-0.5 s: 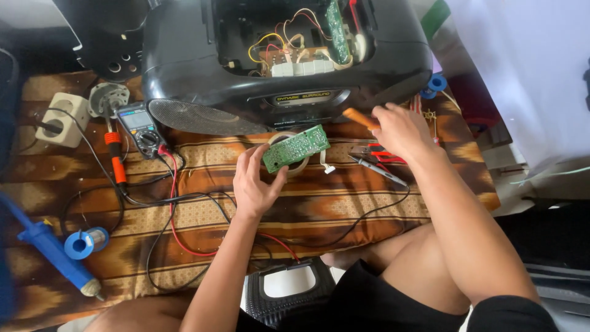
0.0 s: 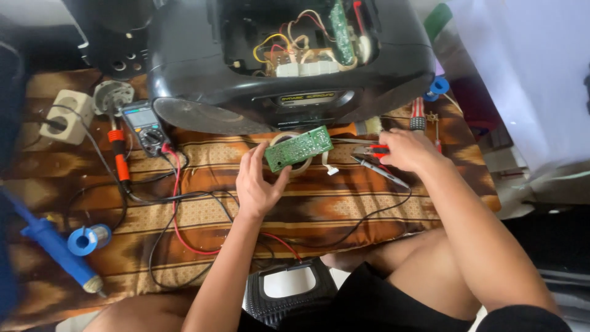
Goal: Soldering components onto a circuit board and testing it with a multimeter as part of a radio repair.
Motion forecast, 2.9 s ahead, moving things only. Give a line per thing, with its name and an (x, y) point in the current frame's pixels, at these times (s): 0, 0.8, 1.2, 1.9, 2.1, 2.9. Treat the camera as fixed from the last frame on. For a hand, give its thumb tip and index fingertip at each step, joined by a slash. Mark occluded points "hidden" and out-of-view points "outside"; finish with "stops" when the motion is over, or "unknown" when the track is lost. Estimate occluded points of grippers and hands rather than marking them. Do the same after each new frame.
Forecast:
red-handled wire cutters: (376, 150) (326, 153) (319, 151) (303, 152) (301, 154) (293, 165)
right hand: (382, 162)/(382, 149) (337, 151)/(316, 148) (329, 154)/(305, 143) (321, 153)/(293, 141) (317, 156)/(288, 143) (298, 165)/(282, 164)

